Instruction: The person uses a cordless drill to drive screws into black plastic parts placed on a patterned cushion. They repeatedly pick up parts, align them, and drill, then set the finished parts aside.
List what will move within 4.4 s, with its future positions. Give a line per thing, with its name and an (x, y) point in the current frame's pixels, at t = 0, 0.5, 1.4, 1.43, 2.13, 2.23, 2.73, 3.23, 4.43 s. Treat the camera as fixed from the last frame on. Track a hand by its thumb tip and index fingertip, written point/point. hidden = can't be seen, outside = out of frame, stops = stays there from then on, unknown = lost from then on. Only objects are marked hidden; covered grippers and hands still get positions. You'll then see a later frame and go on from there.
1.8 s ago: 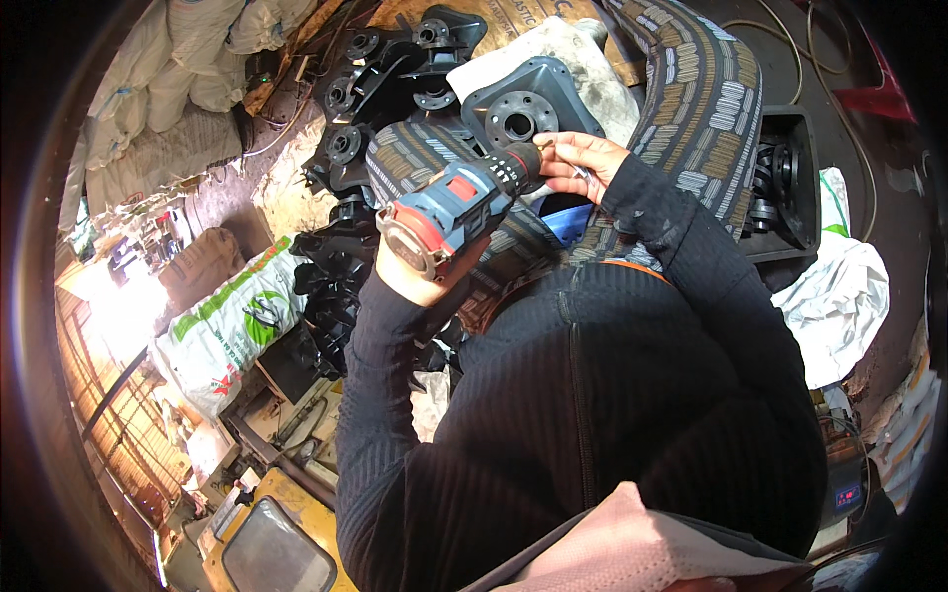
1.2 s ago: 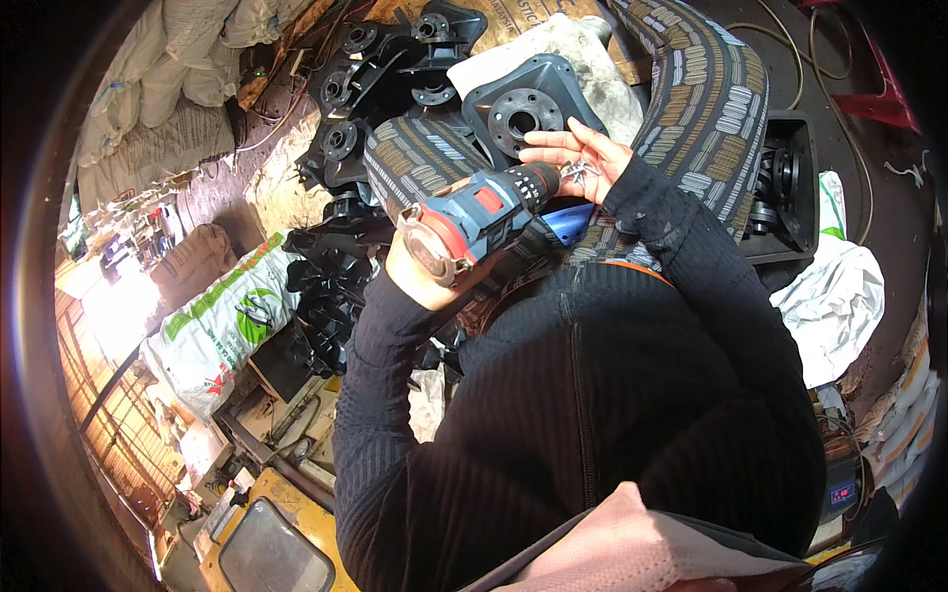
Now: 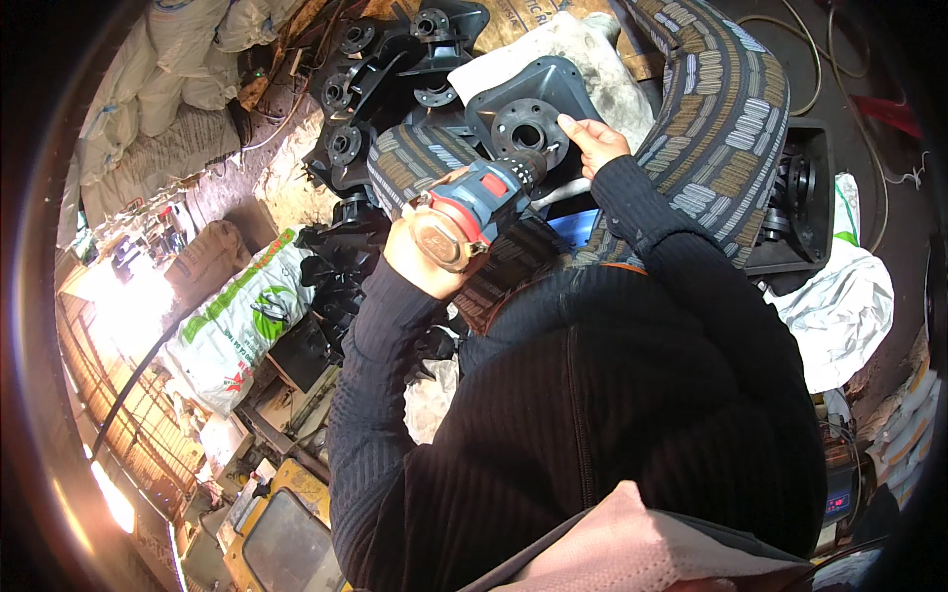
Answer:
blue and red cordless drill: (468, 210) (501, 210) (501, 248) (502, 256) (466, 262) (464, 261) (464, 268) (457, 232) (465, 231)
handful of small screws: hidden hidden (602, 167) (597, 177) (594, 189) (593, 188) hidden hidden hidden
left hand: (479, 243)/(478, 201) (515, 241)/(498, 180) (519, 280)/(515, 239) (521, 288)/(517, 247) (494, 294)/(488, 264) (493, 292)/(490, 264) (480, 291)/(483, 269) (473, 272)/(455, 224) (484, 268)/(478, 230)
right hand: (561, 118)/(565, 133) (559, 120)/(560, 138) (607, 124)/(571, 124) (605, 129)/(566, 131) (574, 165)/(558, 159) (573, 163)/(559, 159) (560, 164)/(550, 163) (570, 125)/(573, 127) (578, 120)/(569, 127)

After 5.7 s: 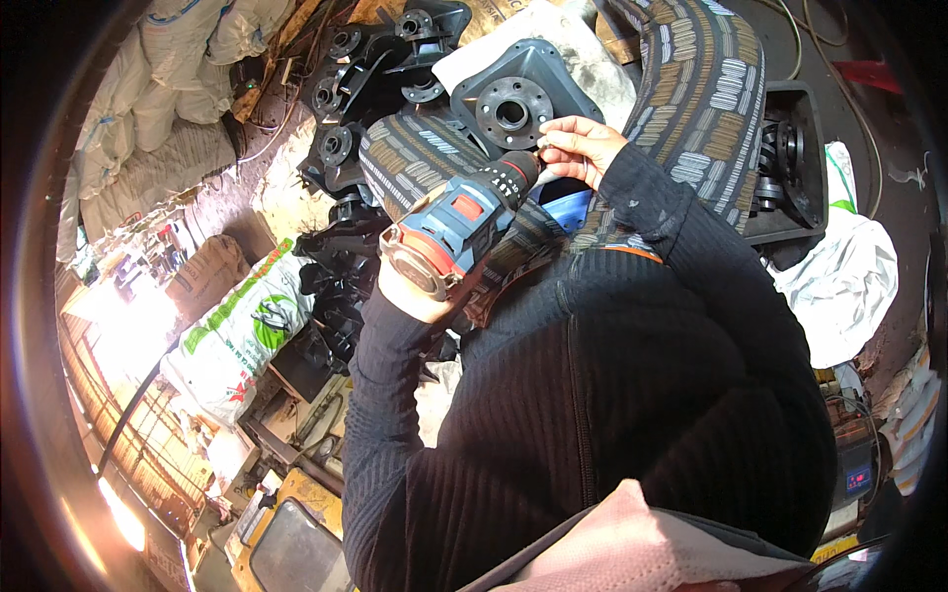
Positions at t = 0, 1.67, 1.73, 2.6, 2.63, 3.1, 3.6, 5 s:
blue and red cordless drill: (453, 226) (457, 157) (455, 149) (505, 255) stops
black plastic housing with fitted flange: (520, 101) (529, 98) (526, 99) (311, 207) (309, 210) (362, 155) hidden (334, 156)
black square plastic housing: hidden hidden hidden hidden hidden hidden (527, 310) (516, 88)
left hand: (477, 262)/(475, 227) (463, 169)/(466, 140) (457, 172)/(459, 142) (338, 218)/(333, 201) (328, 215)/(330, 200) (370, 153)/(374, 151) (498, 295)/(494, 291) (483, 136)/(461, 106)
right hand: (555, 133)/(542, 130) (536, 134)/(544, 133) (537, 132)/(544, 133) (334, 132)/(337, 129) (333, 142)/(334, 139) (603, 76)/(582, 46) (590, 71)/(573, 68) (786, 159)/(806, 156)

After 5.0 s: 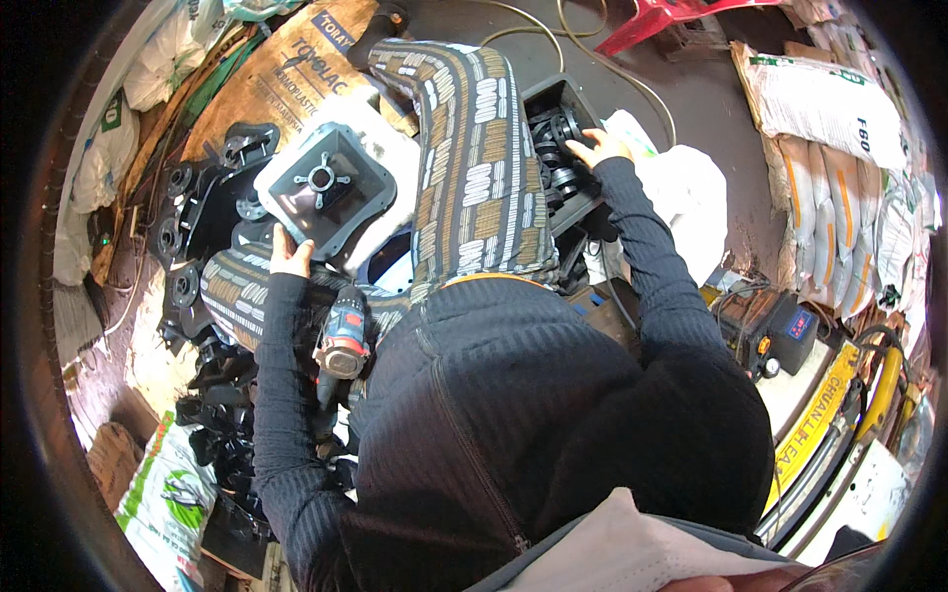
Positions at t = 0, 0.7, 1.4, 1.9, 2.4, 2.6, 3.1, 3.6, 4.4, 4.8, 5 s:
blue and red cordless drill: (344, 337) (344, 337) (346, 336) (302, 321) (290, 328) (281, 331) (291, 336) (254, 298) (222, 254) (227, 238) (234, 242)
round black flange with holes: (566, 133) (340, 175) (329, 183) (314, 185) (314, 185) (314, 185) (314, 185) (324, 191) (309, 187) (317, 189) (320, 187)
left hand: (308, 239)/(284, 217) (331, 339)/(314, 309) (350, 362)/(319, 313) (323, 340)/(299, 301) (315, 347)/(295, 317) (307, 347)/(290, 325) (309, 351)/(293, 318) (269, 311)/(255, 284) (246, 274)/(237, 231) (253, 249)/(249, 220) (261, 258)/(247, 234)
right hand: (573, 144)/(590, 133) (368, 146)/(370, 144) (346, 153)/(349, 151) (367, 200)/(327, 192) (352, 217)/(337, 214) (354, 214)/(348, 218) (357, 220)/(355, 231) (347, 168)/(360, 169) (325, 176)/(335, 186) (327, 179)/(340, 187) (332, 184)/(345, 191)

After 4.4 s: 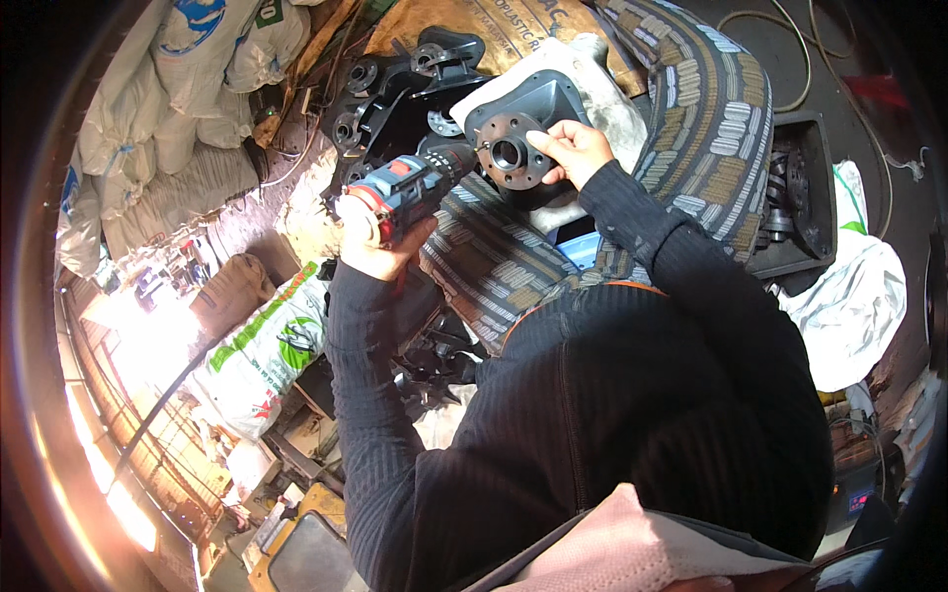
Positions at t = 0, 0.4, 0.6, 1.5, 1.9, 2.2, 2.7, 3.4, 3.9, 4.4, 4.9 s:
blue and red cordless drill: (400, 192) (411, 181) (418, 176) (443, 229) (479, 262) (475, 263) (456, 262) (439, 273) (445, 255) (465, 220) (474, 185)
handful of small screws: hidden hidden hidden (600, 148) (588, 194) (585, 197) hidden hidden hidden hidden hidden
left hand: (423, 229)/(419, 185) (435, 210)/(434, 181) (443, 214)/(431, 182) (477, 257)/(462, 216) (509, 299)/(501, 250) (503, 299)/(498, 259) (488, 298)/(481, 264) (464, 300)/(464, 275) (465, 277)/(472, 257) (482, 252)/(481, 213) (476, 226)/(467, 204)
right hand: (529, 136)/(539, 146) (531, 134)/(544, 143) (535, 139)/(549, 148) (586, 110)/(569, 113) (594, 130)/(549, 147) (581, 137)/(539, 151) (566, 172)/(547, 161) (562, 196)/(534, 178) (571, 136)/(561, 137) (545, 138)/(550, 140) (541, 140)/(547, 145)

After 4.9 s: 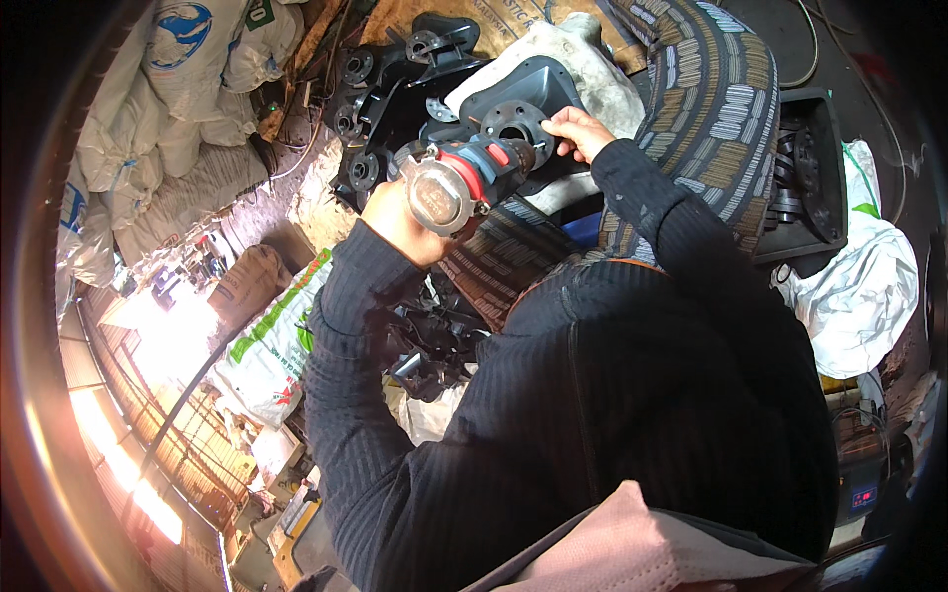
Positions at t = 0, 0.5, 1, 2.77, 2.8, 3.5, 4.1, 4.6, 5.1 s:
blue and red cordless drill: (465, 178) (464, 189) (496, 193) (453, 260) (453, 262) (418, 249) (445, 224) (465, 232) (441, 200)
left hand: (471, 218)/(461, 196) (471, 234)/(462, 208) (481, 230)/(482, 170) (483, 300)/(476, 262) (482, 302)/(475, 264) (453, 274)/(445, 245) (458, 247)/(458, 221) (477, 256)/(470, 211) (461, 239)/(455, 206)
right hand: (539, 123)/(545, 127) (543, 124)/(550, 130) (543, 119)/(559, 137) (576, 200)/(536, 117) (577, 203)/(533, 121) (572, 110)/(569, 86) (543, 125)/(546, 113) (540, 133)/(545, 127) (526, 122)/(534, 108)

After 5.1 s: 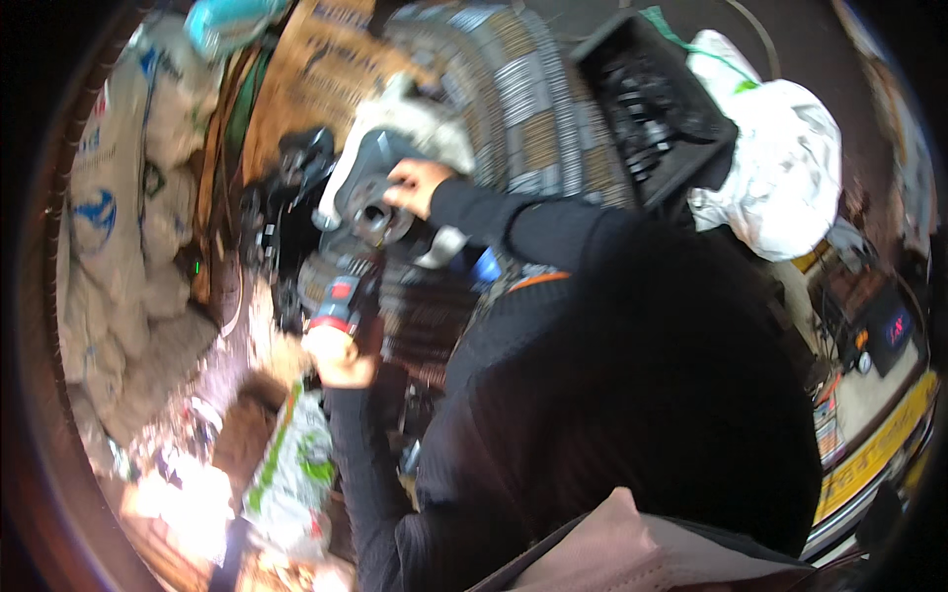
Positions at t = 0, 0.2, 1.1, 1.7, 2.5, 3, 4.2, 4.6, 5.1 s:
blue and red cordless drill: (344, 299) (343, 342) (434, 336) (448, 337) (387, 390) (371, 362) (385, 340) (404, 334) (407, 330)
left hand: (376, 325)/(357, 299) (378, 354)/(347, 332) (452, 359)/(420, 335) (467, 350)/(425, 324) (423, 396)/(405, 383) (408, 367)/(387, 356) (407, 347)/(388, 323) (377, 338)/(375, 303) (375, 342)/(378, 304)
right hand: (387, 198)/(391, 182) (532, 114)/(532, 84) (637, 192)/(639, 193) (642, 184)/(643, 187) (585, 157)/(539, 152) (416, 208)/(381, 195) (404, 200)/(384, 187) (406, 197)/(393, 194) (395, 191)/(386, 207)

